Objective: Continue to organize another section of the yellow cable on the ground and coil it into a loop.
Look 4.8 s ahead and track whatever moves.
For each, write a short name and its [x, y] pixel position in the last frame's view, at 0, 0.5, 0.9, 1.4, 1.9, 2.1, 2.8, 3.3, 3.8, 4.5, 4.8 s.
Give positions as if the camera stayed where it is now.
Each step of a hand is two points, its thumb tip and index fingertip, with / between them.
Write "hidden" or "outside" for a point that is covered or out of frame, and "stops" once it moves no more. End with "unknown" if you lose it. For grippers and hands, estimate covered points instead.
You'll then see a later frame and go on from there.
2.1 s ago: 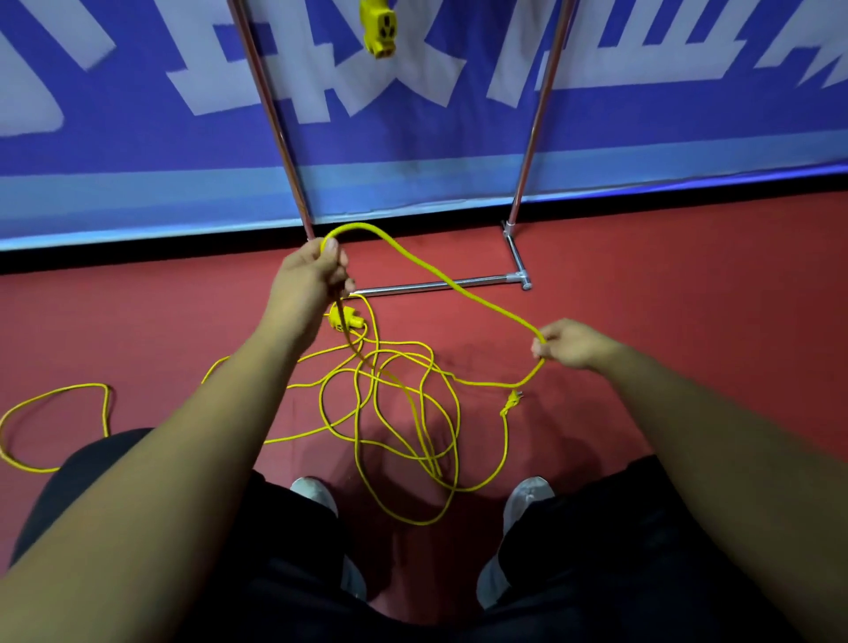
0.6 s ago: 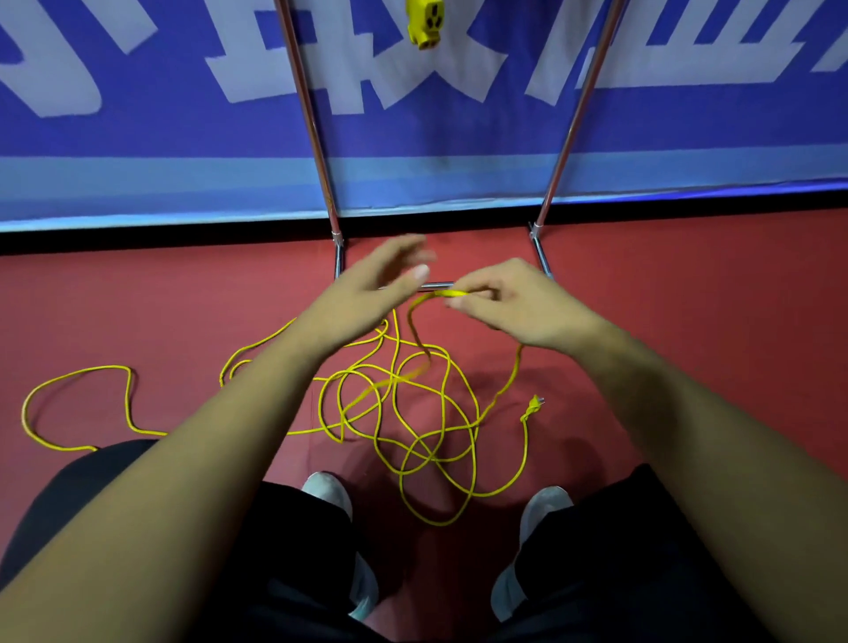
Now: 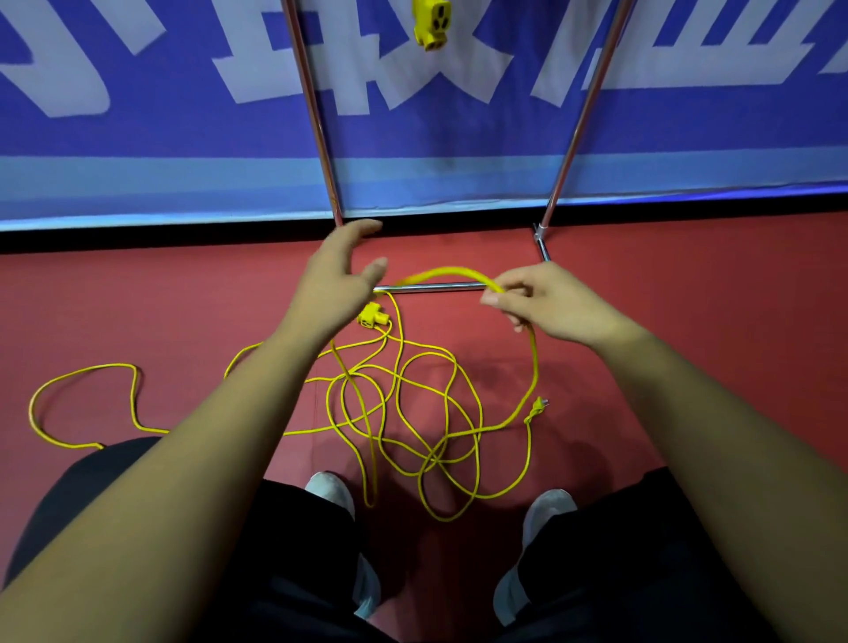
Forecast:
yellow extension cable: [400, 379] [401, 379] [400, 383] [396, 374] [398, 371] [404, 379] [456, 413] [518, 474] [487, 431] [461, 425] [464, 431]
left hand: [385, 262]/[381, 233] [359, 224]/[368, 244] [455, 297]/[451, 315] [347, 245]/[352, 233] [388, 227]/[397, 256] [329, 207]/[345, 228] [436, 176]/[446, 239] [537, 169]/[536, 135] [416, 176]/[427, 212] [461, 200]/[467, 245] [394, 209]/[413, 222]
right hand: [487, 299]/[492, 311] [533, 336]/[532, 348] [458, 306]/[460, 320] [513, 304]/[508, 308] [507, 323]/[510, 332] [526, 299]/[525, 309] [591, 341]/[597, 344] [635, 166]/[620, 168] [647, 372]/[647, 376] [572, 304]/[584, 317] [578, 313]/[582, 324]

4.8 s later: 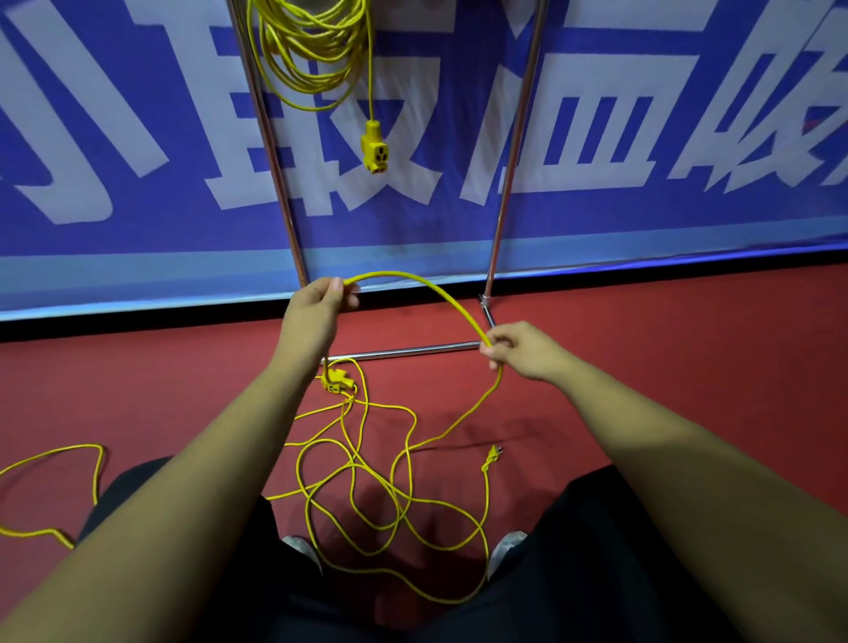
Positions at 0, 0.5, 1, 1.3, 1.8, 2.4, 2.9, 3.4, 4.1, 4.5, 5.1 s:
yellow extension cable: [404, 448] [400, 412] [360, 404] [359, 414] [358, 425] [356, 438] [363, 435] [372, 447] [369, 430] [361, 414] [361, 409]
left hand: [344, 284]/[358, 292] [372, 249]/[373, 284] [402, 262]/[410, 266] [390, 248]/[386, 273] [382, 288]/[381, 258] [379, 293]/[381, 314] [392, 351]/[398, 370] [375, 322]/[410, 344] [427, 364]/[433, 376] [377, 280]/[387, 288] [379, 282]/[392, 283]
right hand: [487, 353]/[489, 360] [453, 336]/[461, 342] [423, 295]/[429, 310] [446, 324]/[455, 331] [460, 327]/[472, 339] [455, 377]/[458, 381] [484, 335]/[490, 322] [417, 377]/[414, 381] [442, 310]/[432, 314] [416, 319]/[404, 323] [424, 311]/[415, 317]

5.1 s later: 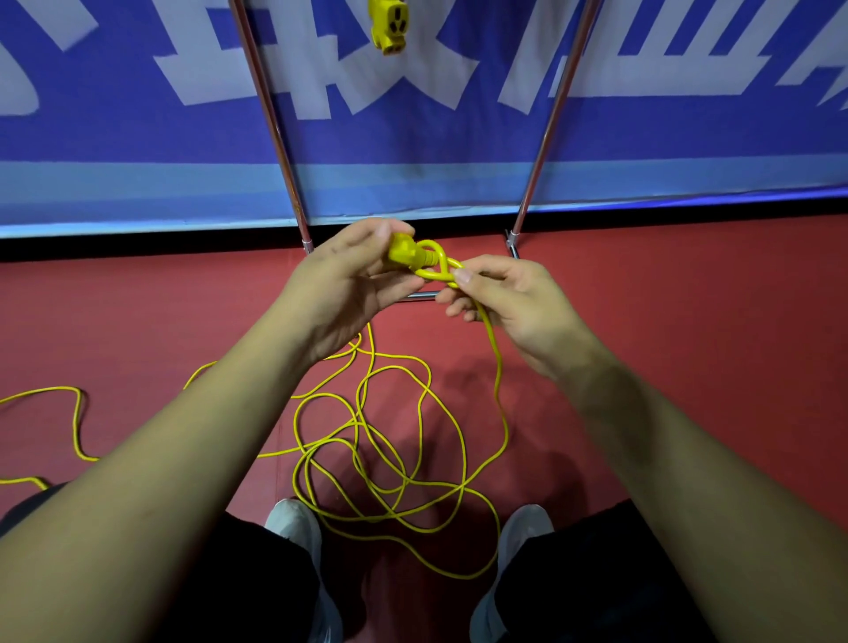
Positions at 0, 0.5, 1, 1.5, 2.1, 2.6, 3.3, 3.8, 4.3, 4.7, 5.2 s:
left hand: [393, 230]/[412, 233] [421, 273]/[438, 256] [430, 302]/[445, 279] [421, 299]/[428, 279] [420, 284]/[422, 281] [412, 286]/[425, 276] [397, 296]/[415, 274] [428, 299]/[436, 300] [399, 285]/[394, 304] [389, 309]/[399, 318] [409, 312]/[418, 329]
right hand: [458, 276]/[445, 285] [455, 274]/[450, 270] [459, 290]/[462, 294] [457, 294]/[446, 286] [463, 290]/[452, 270] [468, 304]/[465, 300] [468, 265]/[456, 270] [460, 257]/[441, 305] [472, 279]/[465, 291] [501, 273]/[485, 279] [474, 293]/[458, 295]

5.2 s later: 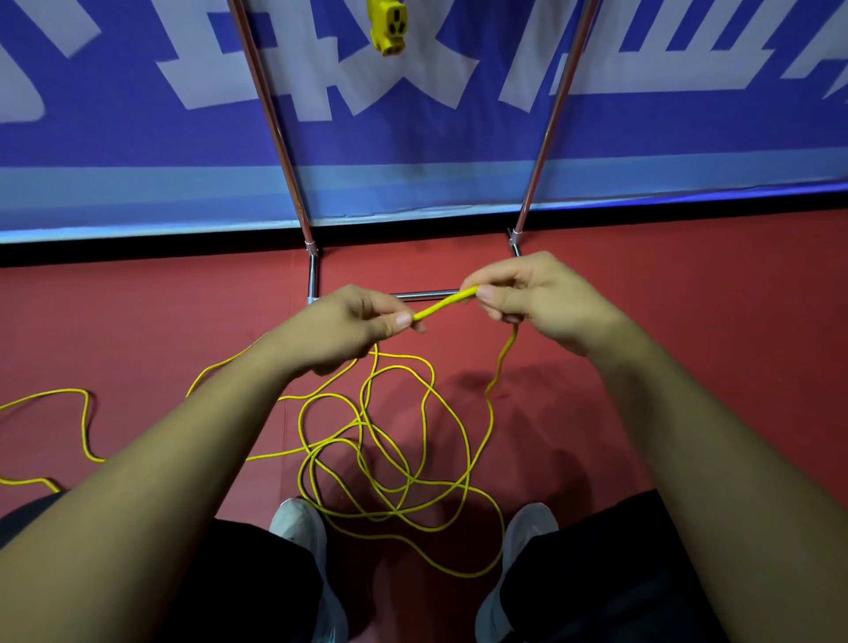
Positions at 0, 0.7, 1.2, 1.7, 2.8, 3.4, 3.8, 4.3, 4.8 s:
yellow extension cable: [364, 422] [368, 422] [354, 426] [350, 425] [353, 418] [354, 418] [355, 420] [358, 421] [370, 440]
left hand: [410, 313]/[419, 330] [427, 330]/[434, 360] [361, 266]/[362, 309] [321, 239]/[356, 275] [336, 239]/[379, 317] [360, 279]/[346, 306] [369, 287]/[366, 323] [385, 295]/[370, 329] [373, 295]/[394, 316]
right hand: [474, 294]/[458, 296] [480, 252]/[486, 255] [486, 260]/[490, 270] [506, 261]/[513, 267] [459, 260]/[442, 266] [444, 317]/[452, 322] [454, 277]/[446, 280] [422, 319]/[422, 317] [449, 257]/[450, 267]

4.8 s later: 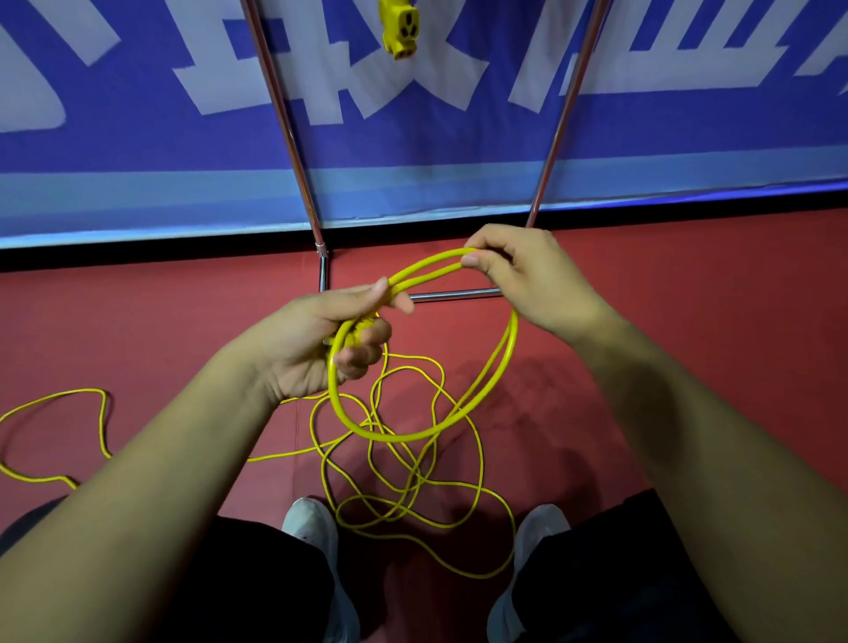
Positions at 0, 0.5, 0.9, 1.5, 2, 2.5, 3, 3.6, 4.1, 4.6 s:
yellow extension cable: [387, 436] [375, 423] [375, 418] [366, 412] [361, 417] [363, 417] [361, 406] [365, 416] stops
left hand: [392, 293]/[411, 314] [377, 282]/[374, 319] [384, 283]/[381, 319] [299, 215]/[293, 252] [273, 203]/[272, 235] [338, 253]/[330, 290] [367, 263]/[370, 296] [392, 312]/[404, 348] [368, 283]/[390, 320] [383, 294]/[379, 323]
right hand: [464, 256]/[465, 266] [473, 277]/[462, 279] [426, 293]/[421, 294] [503, 312]/[509, 312] [509, 325]/[500, 336] [444, 389]/[449, 392] [437, 314]/[446, 318] [409, 319]/[410, 323] [458, 277]/[451, 271] [414, 330]/[401, 297]

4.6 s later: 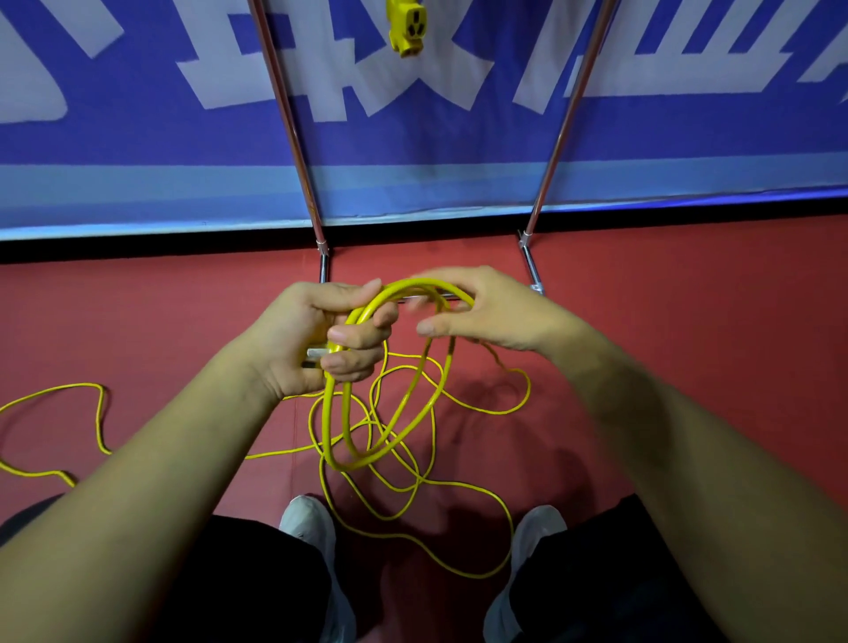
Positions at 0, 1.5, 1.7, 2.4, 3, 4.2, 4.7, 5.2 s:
yellow extension cable: [374, 416] [365, 393] [363, 407] [372, 416] [373, 408] [393, 408] [375, 403] [364, 411]
right hand: [418, 330]/[405, 296] [507, 322]/[519, 329] [496, 315]/[506, 314] [443, 289]/[432, 282] [423, 312]/[421, 310] [486, 308]/[480, 299] [482, 294]/[484, 298] [486, 306]/[497, 311]

